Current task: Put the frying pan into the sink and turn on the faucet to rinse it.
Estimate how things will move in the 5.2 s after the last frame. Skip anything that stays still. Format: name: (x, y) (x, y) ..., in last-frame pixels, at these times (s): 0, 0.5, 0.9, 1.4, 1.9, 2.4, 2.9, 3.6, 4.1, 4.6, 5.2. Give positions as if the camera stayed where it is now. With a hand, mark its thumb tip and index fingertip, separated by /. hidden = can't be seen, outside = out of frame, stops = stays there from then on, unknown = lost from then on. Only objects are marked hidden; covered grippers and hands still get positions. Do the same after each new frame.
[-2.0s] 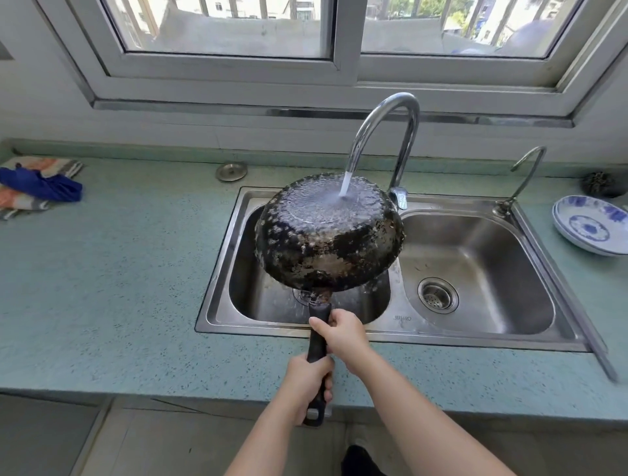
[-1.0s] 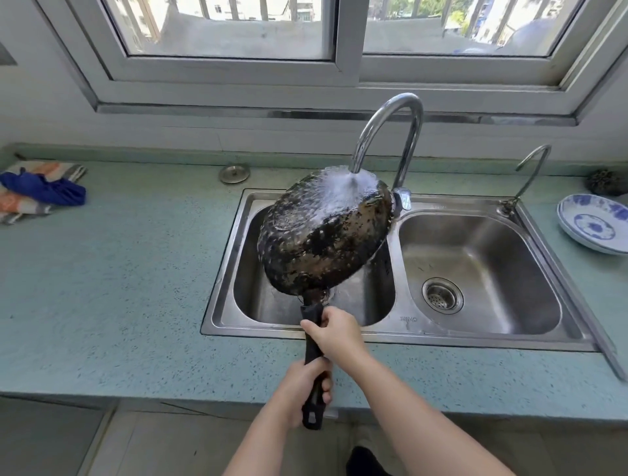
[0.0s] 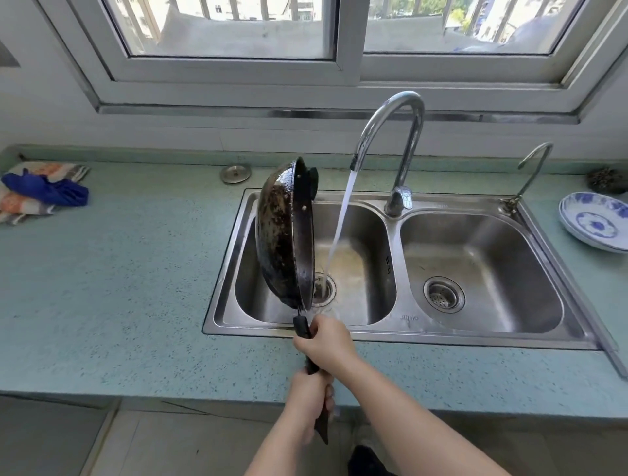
black frying pan: (289, 236) (316, 235) (325, 244) (326, 258) (326, 259) (325, 259) (325, 259) (325, 259) (325, 259) (323, 261) (329, 261)
left hand: (327, 380)/(329, 383) (346, 370)/(336, 380) (356, 375)/(343, 383) (338, 381)/(332, 389) (332, 356)/(316, 352) (368, 301)/(352, 294) (373, 289)/(363, 264) (351, 301)/(344, 286) (321, 364)/(312, 342) (335, 389)/(315, 352) (315, 403)/(313, 369)
right hand: (297, 334)/(310, 337) (316, 329)/(333, 333) (321, 333)/(342, 341) (313, 344)/(330, 345) (327, 332)/(338, 330) (395, 266)/(402, 249) (400, 236)/(402, 210) (389, 258)/(399, 231) (356, 321)/(360, 304) (326, 358)/(330, 360) (302, 361)/(306, 366)

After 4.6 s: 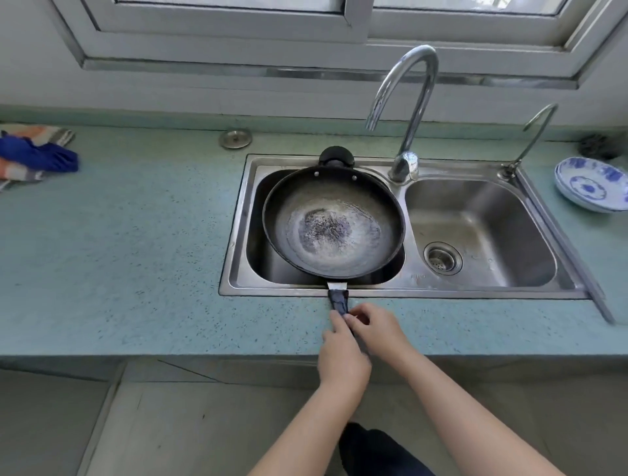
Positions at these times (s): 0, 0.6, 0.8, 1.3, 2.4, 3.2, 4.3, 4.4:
black frying pan: (334, 224) (340, 223) (339, 220) (337, 224) (339, 215) (343, 204) (331, 205) (335, 206)
left hand: (355, 339)/(332, 308) (338, 352)/(335, 321) (333, 355)/(325, 324) (328, 349)/(313, 335) (315, 353)/(315, 348) (337, 351)/(328, 343) (341, 350)/(334, 344) (348, 349)/(343, 343)
right hand: (344, 313)/(346, 315) (323, 315)/(325, 321) (323, 314)/(317, 321) (322, 315)/(318, 321) (312, 303)/(304, 308) (319, 298)/(319, 303) (317, 298)/(318, 305) (324, 297)/(325, 304)

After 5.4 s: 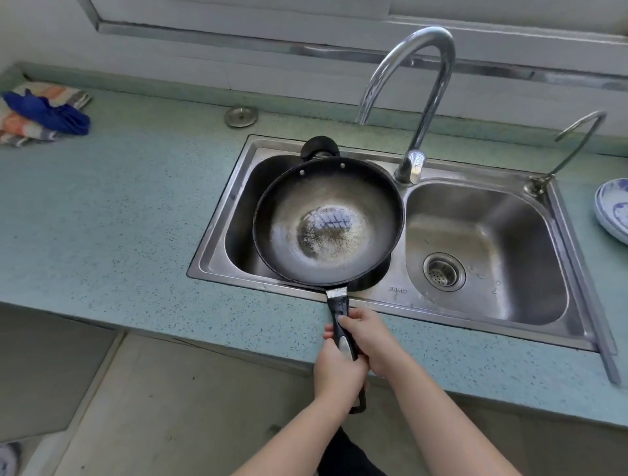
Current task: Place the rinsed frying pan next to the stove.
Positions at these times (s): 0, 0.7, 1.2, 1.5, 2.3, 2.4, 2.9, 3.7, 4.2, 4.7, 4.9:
black frying pan: (329, 223) (311, 220) (212, 241) (57, 372) hidden hidden hidden hidden hidden hidden hidden
left hand: (361, 348)/(354, 340) (329, 348)/(325, 340) (247, 400)/(245, 389) outside unknown
right hand: (338, 317)/(334, 318) (305, 333)/(313, 317) (216, 368)/(233, 353) outside unknown

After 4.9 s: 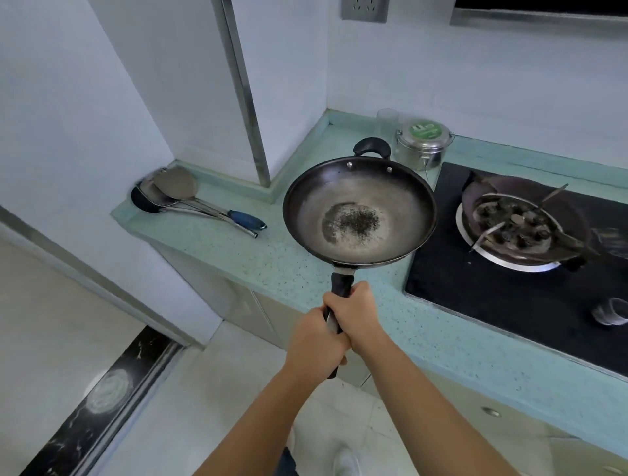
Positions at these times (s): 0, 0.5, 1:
black frying pan: (359, 211) (346, 191) (344, 191)
left hand: (347, 332)/(347, 328) (324, 299)/(321, 295) (325, 297)/(312, 292)
right hand: (326, 297)/(341, 293) (310, 273)/(324, 273) (307, 267)/(319, 275)

